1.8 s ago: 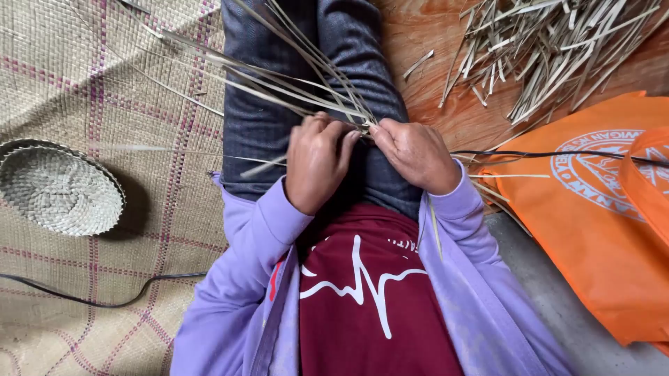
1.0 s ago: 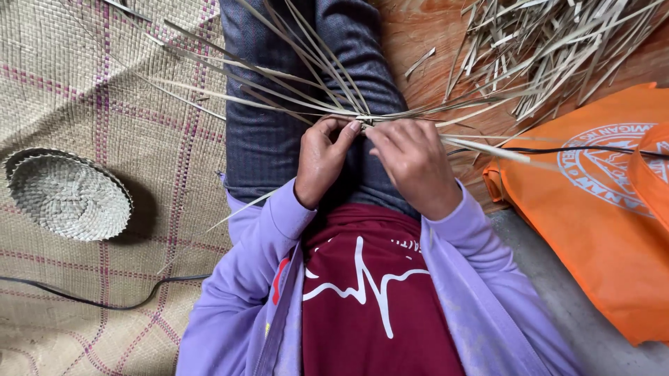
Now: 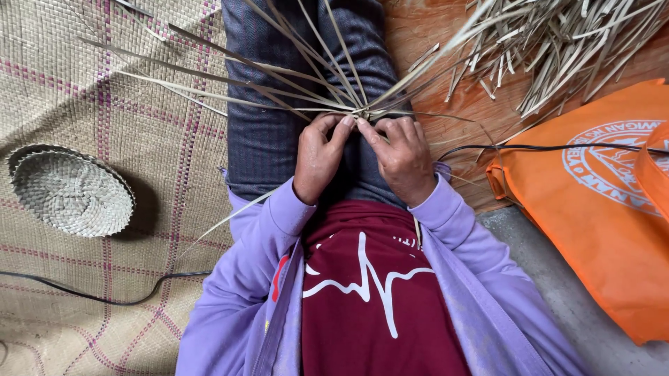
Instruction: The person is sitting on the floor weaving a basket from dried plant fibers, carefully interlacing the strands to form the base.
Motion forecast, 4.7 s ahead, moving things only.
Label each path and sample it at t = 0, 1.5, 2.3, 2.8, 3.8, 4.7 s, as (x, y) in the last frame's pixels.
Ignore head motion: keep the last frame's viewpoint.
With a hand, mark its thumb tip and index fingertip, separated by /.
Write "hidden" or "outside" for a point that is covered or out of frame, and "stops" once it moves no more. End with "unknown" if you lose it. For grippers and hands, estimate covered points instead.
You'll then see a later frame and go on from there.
small woven basket base with long fiber strands: (360, 117) (362, 123) (369, 122) (373, 125) (403, 100) (400, 115)
left hand: (352, 119)/(356, 128) (347, 116)/(349, 122) (362, 120)/(359, 124) (369, 125)/(360, 127) (375, 145)/(378, 137) (386, 132)/(379, 104)
right hand: (372, 132)/(357, 120) (374, 138)/(360, 130) (366, 192)/(357, 180) (363, 155)/(388, 90) (376, 96)/(373, 94) (380, 110)/(376, 100)

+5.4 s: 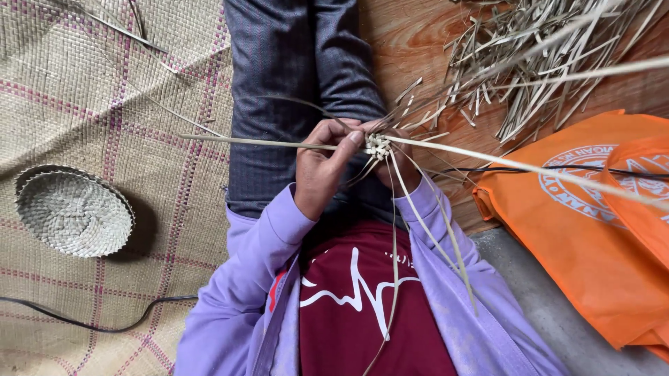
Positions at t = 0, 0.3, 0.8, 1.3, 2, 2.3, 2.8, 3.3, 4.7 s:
small woven basket base with long fiber strands: (377, 146) (380, 145) (381, 148) (379, 159) (373, 163) (375, 162) (374, 162) (376, 169) (373, 171)
left hand: (360, 135)/(357, 137) (346, 131)/(352, 126) (371, 175)/(376, 113) (389, 186)/(404, 130) (402, 174)/(399, 164) (400, 173)/(405, 146) (390, 169)/(377, 164) (394, 174)/(372, 170) (393, 170)/(385, 168)
right hand: (366, 140)/(361, 131) (368, 136)/(361, 132) (359, 144)/(351, 143) (361, 164)/(355, 157) (394, 174)/(395, 170) (388, 154)/(384, 141) (383, 145)/(386, 143) (384, 147)/(392, 150) (386, 160)/(386, 153)

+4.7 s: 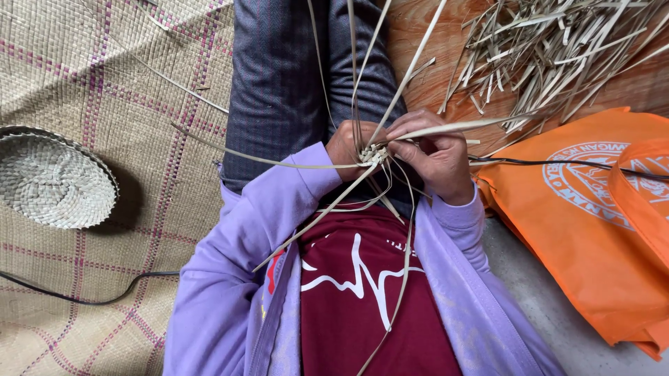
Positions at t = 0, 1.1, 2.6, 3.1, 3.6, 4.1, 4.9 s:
small woven basket base with long fiber strands: (374, 155) (377, 159) (363, 134) (371, 122) (374, 128) (378, 129) (367, 133)
left hand: (394, 155)/(386, 152) (398, 163)/(375, 163) (392, 134)/(372, 148) (399, 152)/(370, 142) (404, 161)/(401, 144) (403, 154)/(382, 141) (380, 135)/(381, 127)
right hand: (389, 144)/(391, 137) (390, 136)/(394, 135) (434, 141)/(422, 117) (391, 132)/(385, 109) (387, 127)/(385, 123) (434, 101)/(433, 94) (397, 140)/(389, 141)

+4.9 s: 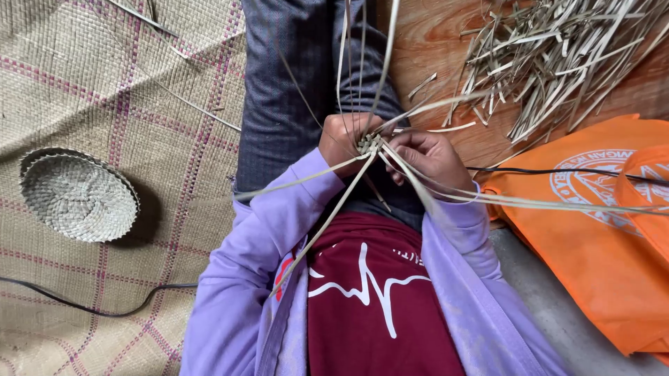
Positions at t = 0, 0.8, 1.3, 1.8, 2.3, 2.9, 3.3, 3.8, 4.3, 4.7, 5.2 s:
small woven basket base with long fiber strands: (370, 144) (364, 140) (363, 140) (366, 144) (368, 146) (368, 146) (369, 148) (373, 146) (395, 130) (398, 138) (447, 116)
left hand: (382, 145)/(383, 137) (388, 134)/(362, 139) (377, 133)/(370, 136) (387, 132)/(360, 144) (393, 145)/(361, 142) (389, 140)/(358, 145) (390, 134)/(359, 143) (390, 127)/(361, 142) (413, 123)/(413, 112) (414, 146)/(398, 81) (441, 164)/(454, 85)
right hand: (399, 149)/(392, 151) (373, 155)/(372, 166) (365, 167)/(367, 176) (383, 154)/(373, 162) (378, 160)/(383, 170) (379, 160)/(380, 171) (375, 167)/(378, 171) (390, 171)/(389, 174) (375, 149)/(396, 99) (364, 149)/(372, 115) (450, 100)/(446, 100)

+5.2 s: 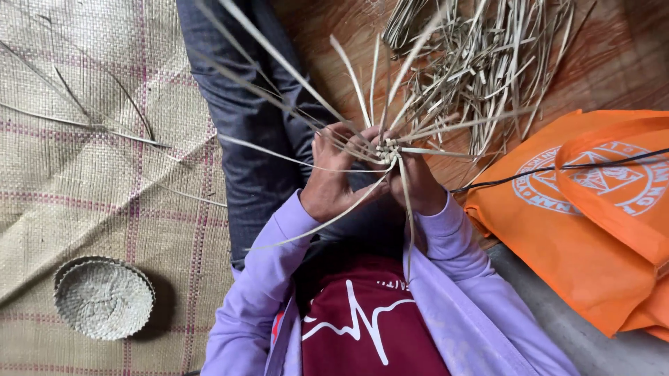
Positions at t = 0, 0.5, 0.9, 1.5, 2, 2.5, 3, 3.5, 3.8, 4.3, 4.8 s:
small woven basket base with long fiber strands: (387, 153) (358, 155) (337, 172) (461, 132) (393, 144) (365, 155) (387, 163) (343, 179) stops
left hand: (392, 192)/(381, 128) (394, 168)/(377, 132) (278, 120)/(294, 119) (323, 181)/(323, 166) (389, 156)/(383, 149) (355, 158)/(353, 157) (382, 165)/(381, 170) (335, 185)/(333, 185) stops
right hand: (388, 139)/(385, 140) (367, 176)/(362, 156) (342, 186)/(347, 165) (454, 142)/(468, 138) (395, 157)/(403, 144) (392, 173)/(378, 153) (406, 166)/(382, 149) (353, 177)/(340, 169) (363, 185)/(350, 173) (367, 207)/(374, 192) (367, 202)/(375, 191)

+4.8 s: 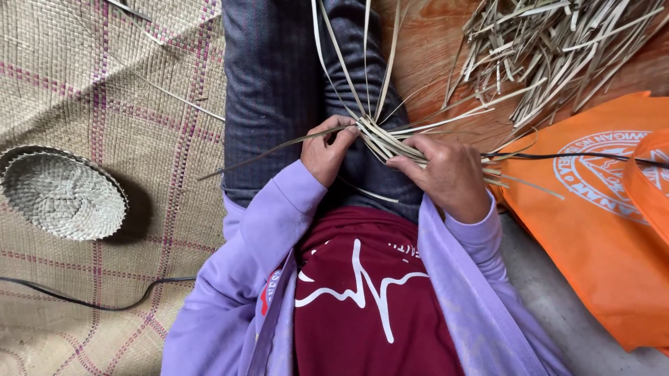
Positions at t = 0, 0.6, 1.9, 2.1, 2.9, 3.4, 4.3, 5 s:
small woven basket base with long fiber strands: (368, 128) (370, 129) (368, 131) (371, 136) (365, 140) (364, 136) (366, 149) (364, 144)
left hand: (362, 131)/(361, 131) (360, 133)/(363, 130) (346, 110)/(351, 116) (367, 117)/(365, 120) (365, 116)/(361, 122) (358, 106)/(361, 120) (375, 140)/(372, 141) (365, 128)/(364, 130)
right hand: (399, 160)/(410, 148) (390, 144)/(392, 134) (372, 142)/(381, 132) (370, 142)/(381, 138) (361, 176)/(375, 164) (367, 174)/(382, 168) (365, 187)/(384, 179) (370, 191)/(387, 182)

